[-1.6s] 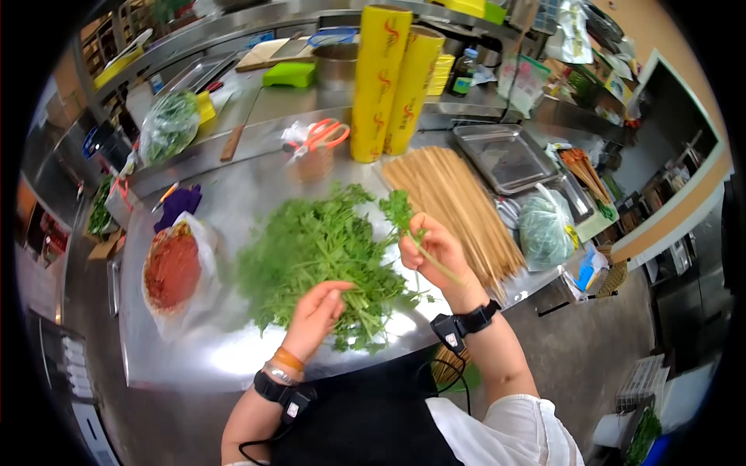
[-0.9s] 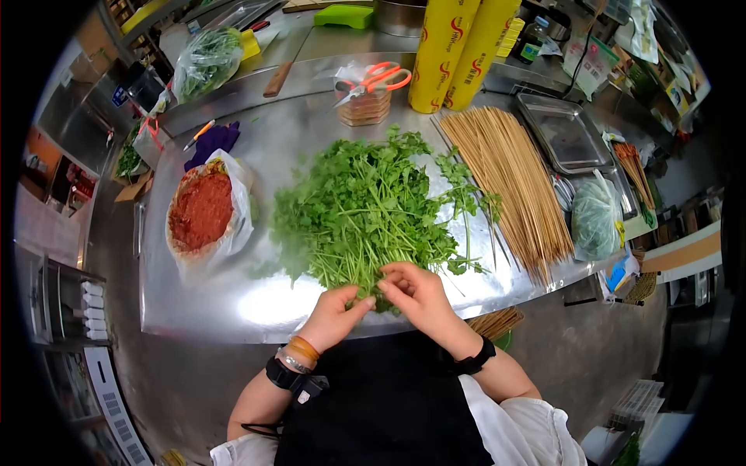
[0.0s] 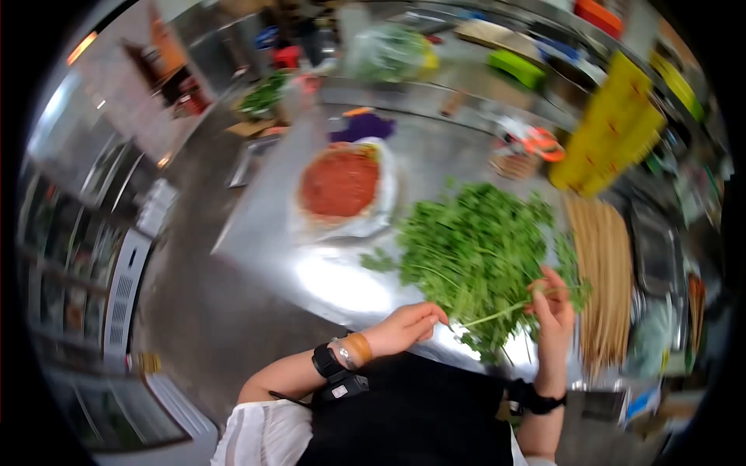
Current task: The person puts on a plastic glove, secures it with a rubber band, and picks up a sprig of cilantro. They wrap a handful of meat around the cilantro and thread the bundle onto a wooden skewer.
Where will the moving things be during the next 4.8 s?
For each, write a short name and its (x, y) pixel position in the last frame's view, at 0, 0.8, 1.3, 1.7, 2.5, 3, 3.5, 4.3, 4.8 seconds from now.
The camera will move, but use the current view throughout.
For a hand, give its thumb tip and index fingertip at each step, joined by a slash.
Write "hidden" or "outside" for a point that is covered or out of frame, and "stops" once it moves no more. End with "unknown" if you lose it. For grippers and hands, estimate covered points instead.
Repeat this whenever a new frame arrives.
clear plastic glove: hidden hidden hidden hidden hidden (434, 354) (471, 314) (450, 319) (442, 298)
left hand: (434, 317)/(440, 324) (229, 198)/(220, 186) (375, 324)/(386, 325) (400, 373)/(406, 368) (394, 380)/(390, 377) (402, 338)/(408, 334) (438, 287)/(439, 302) (437, 293)/(436, 290) (424, 277)/(426, 243)
right hand: (534, 295)/(541, 270) (569, 229)/(572, 214) (504, 296)/(495, 307) (451, 405)/(447, 400) (428, 387)/(427, 381) (444, 391)/(469, 344) (497, 316)/(486, 318) (528, 304)/(526, 294) (517, 285)/(508, 282)

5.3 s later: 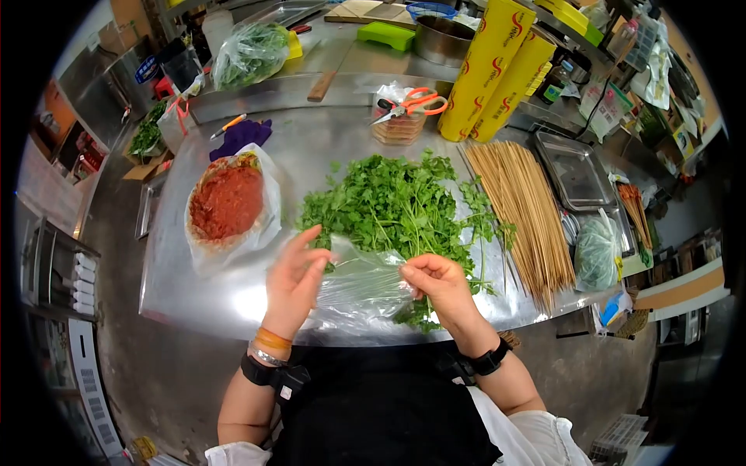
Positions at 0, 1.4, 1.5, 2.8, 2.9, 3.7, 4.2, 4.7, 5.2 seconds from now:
clear plastic glove: (364, 287) (356, 232) (355, 237) (364, 234) (353, 237) (328, 243) (312, 237) (294, 241) (278, 254)
left hand: (324, 262)/(317, 229) (319, 198)/(322, 202) (308, 202)/(310, 206) (375, 268)/(369, 256) (364, 265)/(361, 261) (347, 262)/(344, 231) (270, 242)/(308, 199) (277, 198)/(284, 171) (279, 211)/(295, 201)
right hand: (407, 269)/(402, 270) (381, 230)/(378, 227) (391, 223)/(390, 227) (371, 262)/(388, 259) (366, 272)/(383, 268) (340, 295)/(352, 296) (316, 301)/(331, 297) (313, 324)/(332, 325) (380, 318)/(383, 311)

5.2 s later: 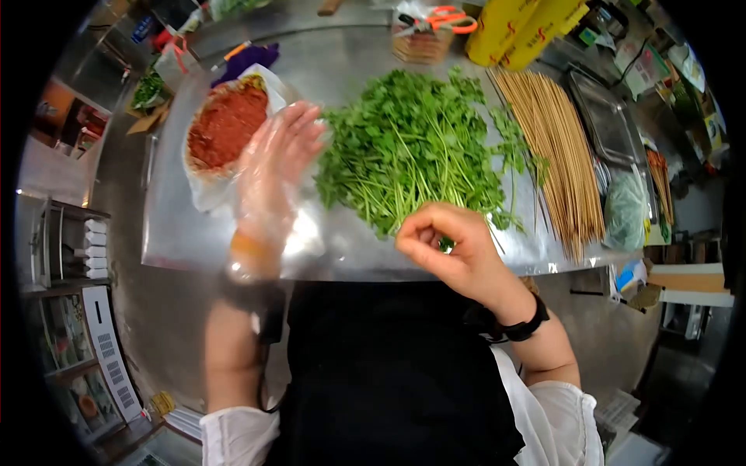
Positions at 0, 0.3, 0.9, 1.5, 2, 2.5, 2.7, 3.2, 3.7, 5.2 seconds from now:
clear plastic glove: (277, 169) (304, 239) (321, 315) (322, 317) (321, 320) (320, 289) (320, 273) (332, 266) (324, 274) (310, 262)
small plastic glove packet: hidden hidden (382, 298) (381, 290) (385, 316) (384, 270) (386, 268) (384, 276) (378, 285) (366, 273)
left hand: (277, 115)/(300, 106) (346, 204)/(356, 192) (344, 306)/(358, 294) (349, 308)/(364, 293) (355, 316)/(364, 302) (370, 278)/(370, 266) (368, 260)/(367, 259) (379, 258)/(377, 262) (378, 277)/(372, 270) (336, 234)/(337, 238)
right hand: (403, 246)/(407, 238) (418, 306)/(410, 298) (405, 321)/(399, 310) (403, 307)/(401, 305) (398, 321)/(401, 314) (388, 280)/(396, 269) (397, 258)/(396, 252) (393, 258)/(394, 258) (387, 263)/(387, 269) (373, 290)/(382, 284)

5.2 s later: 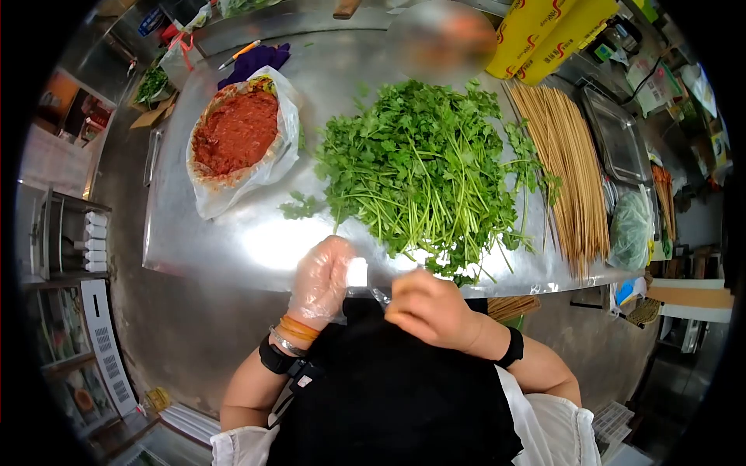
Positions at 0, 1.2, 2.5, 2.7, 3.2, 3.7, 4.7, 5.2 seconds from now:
clear plastic glove: (321, 282) (368, 258) (440, 286) (392, 275) (326, 256) (342, 257) (340, 263) (307, 263)
small plastic glove packet: (380, 297) (446, 303) (523, 293) hidden hidden hidden hidden hidden
clear plastic glove: (357, 273) hidden (469, 293) (437, 269) (374, 242) (393, 255) (404, 253) (396, 243)
left hand: (349, 254)/(349, 257) (398, 232)/(398, 228) (483, 276)/(486, 256) (440, 262)/(436, 250) (346, 212)/(359, 213) (368, 217)/(381, 211) (385, 241)/(384, 225) (334, 228)/(339, 229)
right hand: (387, 314)/(396, 309) (452, 290)/(448, 281) (536, 313)/(530, 295) (456, 281)/(455, 262) (410, 268)/(404, 260) (399, 250)/(399, 255) (416, 243)/(420, 244) (461, 230)/(467, 225)

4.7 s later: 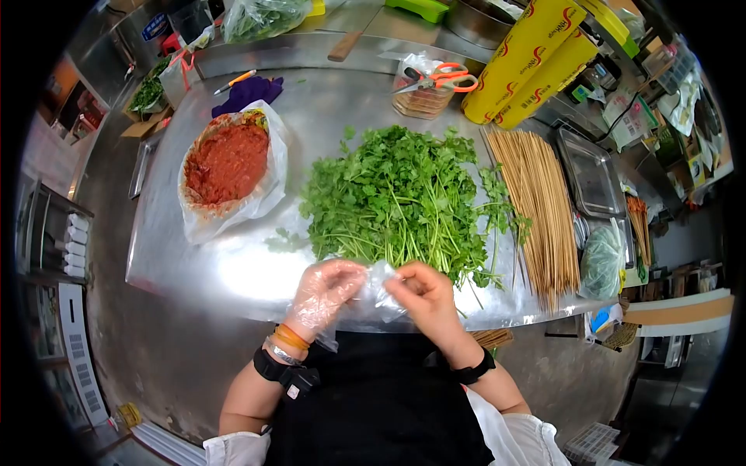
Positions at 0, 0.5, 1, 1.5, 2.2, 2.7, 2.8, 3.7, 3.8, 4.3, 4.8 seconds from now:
clear plastic glove: (322, 297) (291, 296) (276, 300) (269, 297) (314, 310) (283, 294) (260, 291) (296, 302) (303, 307) (295, 319) (296, 317)
clear plastic glove: (380, 290) (373, 281) (366, 272) (357, 293) (369, 250) (327, 221) (305, 242) (337, 249) (341, 254) (327, 273) (334, 285)
clear plastic glove: hidden hidden hidden hidden hidden (405, 255) (418, 247) (384, 353) (368, 347) (389, 348) hidden
left hand: (364, 279)/(363, 264) (317, 265)/(321, 266) (284, 264)/(292, 258) (266, 255)/(294, 261) (364, 298)/(359, 284) (295, 252)/(302, 253) (262, 246)/(270, 243) (316, 269)/(318, 271) (323, 274)/(326, 277) (319, 296)/(320, 293) (323, 291)/(323, 292)
right hand: (391, 281)/(395, 282) (433, 270)/(439, 266) (462, 264)/(466, 253) (398, 274)/(392, 263) (377, 282)/(392, 280) (431, 258)/(441, 259) (462, 247)/(472, 250) (389, 357)/(384, 350) (376, 348)/(374, 342) (376, 363)/(381, 360) (378, 348)/(371, 339)

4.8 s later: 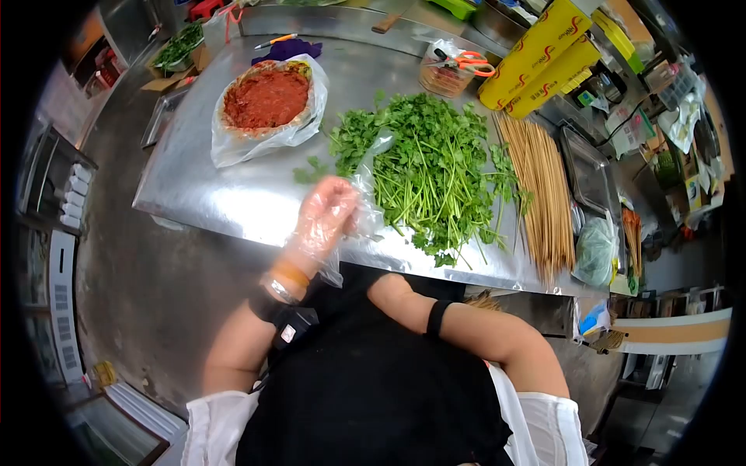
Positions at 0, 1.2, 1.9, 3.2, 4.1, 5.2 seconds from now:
clear plastic glove: (323, 221) (345, 238) (292, 224) (189, 209) (200, 147) (366, 169)
small plastic glove packet: hidden hidden (402, 237) (139, 142) hidden hidden
clear plastic glove: (366, 192) (393, 218) (345, 196) (210, 175) (252, 135) (417, 123)
left hand: (355, 196)/(353, 200) (382, 221)/(377, 223) (325, 199)/(321, 201) (196, 181)/(196, 178) (240, 116)/(248, 132) (389, 139)/(395, 144)
right hand: (382, 298)/(375, 291) (384, 310)/(384, 306) (423, 247)/(400, 229) (128, 126)/(143, 125) (388, 173)/(376, 163) (468, 149)/(477, 141)

